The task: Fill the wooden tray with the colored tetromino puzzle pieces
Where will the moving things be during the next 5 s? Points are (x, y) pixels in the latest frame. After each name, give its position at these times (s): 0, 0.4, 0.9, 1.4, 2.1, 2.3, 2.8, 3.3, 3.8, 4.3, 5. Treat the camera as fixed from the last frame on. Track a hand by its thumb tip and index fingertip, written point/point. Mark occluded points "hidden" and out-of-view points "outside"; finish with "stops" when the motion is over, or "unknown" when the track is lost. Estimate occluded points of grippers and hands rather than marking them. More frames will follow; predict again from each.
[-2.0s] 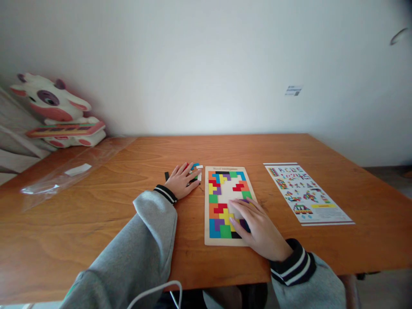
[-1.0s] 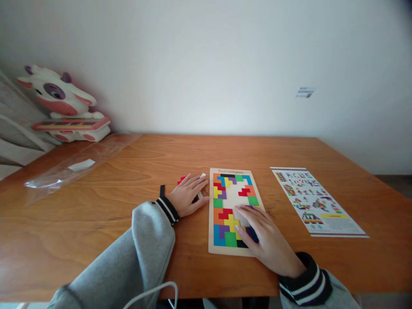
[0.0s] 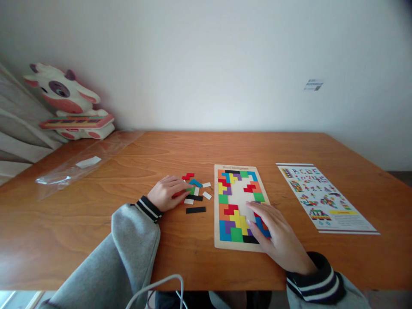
orange puzzle piece: (178, 195) (180, 200) (180, 200) (180, 200) (178, 195) (177, 195) (180, 194) (199, 190) (208, 191) (196, 186) (178, 185)
left hand: (188, 192)/(192, 189) (188, 192)/(191, 190) (189, 192)/(192, 187) (189, 192)/(191, 187) (178, 205)/(181, 188) (178, 201)/(181, 189) (181, 198)/(185, 187) (197, 192)/(200, 184) (205, 195)/(208, 187) (196, 192)/(203, 183) (183, 187)/(186, 178)
right hand: (251, 223)/(247, 206) (256, 219)/(253, 202) (266, 212)/(266, 198) (267, 212)/(267, 198) (266, 211)/(267, 198) (267, 210)/(268, 197) (265, 211)/(266, 199) (259, 219)/(256, 209) (273, 196)/(273, 187) (219, 203)/(219, 198) (271, 169)/(268, 168)

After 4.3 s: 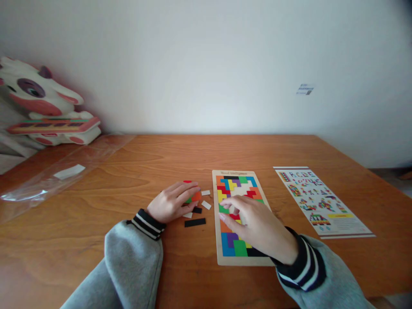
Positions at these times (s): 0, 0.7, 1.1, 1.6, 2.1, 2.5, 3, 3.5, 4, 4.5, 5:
black straight bar piece: (197, 210) (197, 210) (197, 210) (197, 210) (191, 208) (196, 206) (203, 202) (215, 198) (251, 208) (266, 204) (260, 221)
orange puzzle piece: (196, 197) (175, 196) hidden hidden hidden hidden hidden hidden (185, 198) stops
left hand: (195, 202)/(202, 193) (180, 197)/(183, 187) (197, 200)/(201, 186) (196, 200)/(198, 186) (196, 210)/(199, 202) (197, 210)/(206, 201) (200, 205)/(206, 201) (209, 198)/(209, 198) (244, 205)/(236, 213) (245, 210)/(243, 209) (244, 221)/(248, 219)
right hand: (221, 215)/(221, 209) (273, 176)/(270, 175) (275, 181)/(270, 179) (264, 190)/(258, 189) (263, 191)/(257, 189) (272, 183)/(266, 181) (259, 199)/(264, 201) (257, 210)/(264, 208) (244, 217)/(237, 196) (256, 199)/(252, 190) (252, 210)/(248, 206)

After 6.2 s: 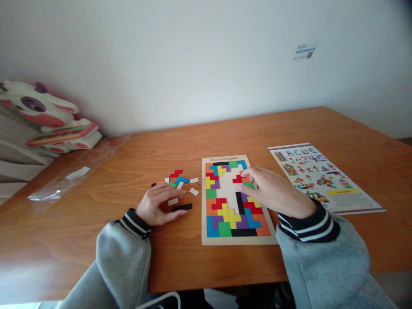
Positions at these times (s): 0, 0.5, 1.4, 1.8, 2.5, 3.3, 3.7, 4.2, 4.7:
black straight bar piece: (182, 208) (188, 203) (220, 190) (234, 187) (236, 202) (235, 206) stops
blue L-shaped piece: (182, 180) (182, 180) (182, 180) (182, 180) (182, 180) (182, 180) (182, 180) (182, 180) (196, 181)
left hand: (184, 209)/(186, 195) (191, 205)/(197, 199) (217, 191)/(215, 189) (222, 193)/(224, 188) (225, 200)/(230, 198) (203, 196)/(209, 193) (164, 189)/(165, 183) (188, 182)/(182, 178) (201, 188)/(195, 176)
right hand: (240, 185)/(243, 178) (254, 155)/(257, 147) (223, 192)/(224, 192) (235, 179)/(231, 179) (233, 199)/(231, 193) (234, 188)/(235, 192) (234, 187)/(234, 191) (240, 178)/(237, 180) (239, 178)/(238, 180)

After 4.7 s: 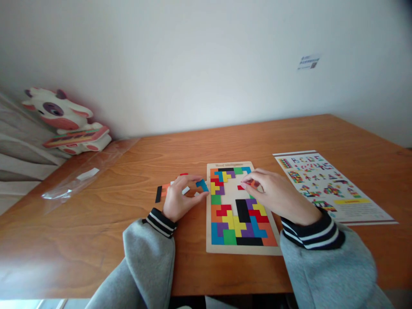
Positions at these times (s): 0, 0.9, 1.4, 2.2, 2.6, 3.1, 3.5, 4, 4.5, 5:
blue L-shaped piece: (202, 185) (233, 205) stops
red S-shaped piece: (183, 174) (183, 174) (183, 174) (183, 174) (183, 174) (181, 177) (182, 179) (184, 179) (220, 194) (222, 196)
left hand: (207, 192)/(200, 180) (237, 214)/(236, 209) (211, 197)/(215, 197) (169, 195)/(169, 183) (174, 188)/(175, 180) (186, 179)/(183, 174) (187, 182)/(182, 173) (188, 182)/(183, 174) (222, 201)/(224, 193) (226, 203)/(225, 197)
right hand: (244, 183)/(243, 185) (244, 184)/(241, 184) (243, 187)/(242, 189) (230, 201)/(226, 203) (234, 194)/(231, 195) (238, 190)/(235, 190) (237, 192)/(234, 193) (237, 192)/(233, 192) (231, 194)/(226, 190) (232, 206)/(232, 201)

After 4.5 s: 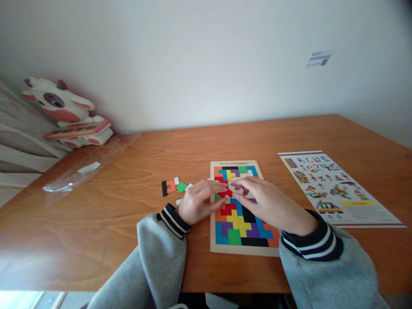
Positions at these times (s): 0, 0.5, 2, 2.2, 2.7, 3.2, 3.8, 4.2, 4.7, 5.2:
black straight bar piece: (246, 213) (246, 213) (246, 213) (245, 209) (246, 208) (242, 208) (268, 190) (270, 189) (273, 188) (276, 187)
blue L-shaped piece: (238, 204) (238, 204) (235, 201) (236, 205) (237, 206) (231, 215) stops
red S-shaped piece: (225, 192) (226, 195) (226, 197) (226, 197) (227, 197) (227, 198) (227, 197) (233, 201) (238, 203) (240, 212)
left hand: (226, 200)/(228, 191) (229, 201)/(229, 195) (227, 201)/(229, 200) (227, 201)/(229, 200) (227, 202)/(228, 202) (228, 202)/(228, 201) (228, 202)/(231, 192) (230, 205)/(235, 194) (236, 233)/(234, 211) (236, 228)/(236, 215)
right hand: (235, 193)/(230, 188) (236, 205)/(236, 199) (238, 205)/(237, 195) (244, 218)/(243, 201) (245, 218)/(246, 199) (241, 215)/(241, 203) (265, 183)/(264, 182) (240, 195)/(235, 192) (243, 203)/(243, 204) (242, 211)/(242, 215)

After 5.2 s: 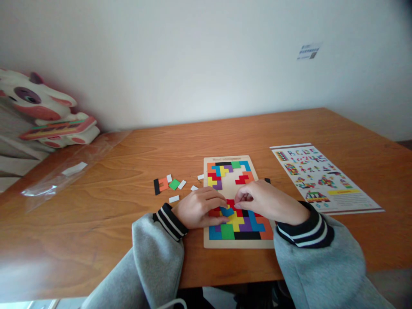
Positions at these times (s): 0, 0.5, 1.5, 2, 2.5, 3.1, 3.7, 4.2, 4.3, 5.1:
blue L-shaped piece: (227, 211) (223, 195) (236, 182) (235, 181) (226, 189) (228, 194) (237, 183) (245, 177) (245, 177) (254, 170)
left hand: (229, 223)/(230, 210) (223, 201)/(224, 191) (225, 210)/(228, 206) (226, 214)/(229, 208) (219, 193)/(222, 187) (222, 200)/(224, 197) (209, 192)/(212, 185) (157, 192)/(154, 176) (156, 192)/(155, 176) (176, 192)/(180, 184)
right hand: (235, 205)/(235, 209) (228, 194)/(227, 194) (243, 182)/(243, 186) (243, 181)/(240, 183) (234, 187)/(223, 185) (233, 189)/(228, 190) (243, 177)/(238, 178) (251, 170)/(242, 169) (251, 170)/(242, 169) (261, 162)/(254, 161)

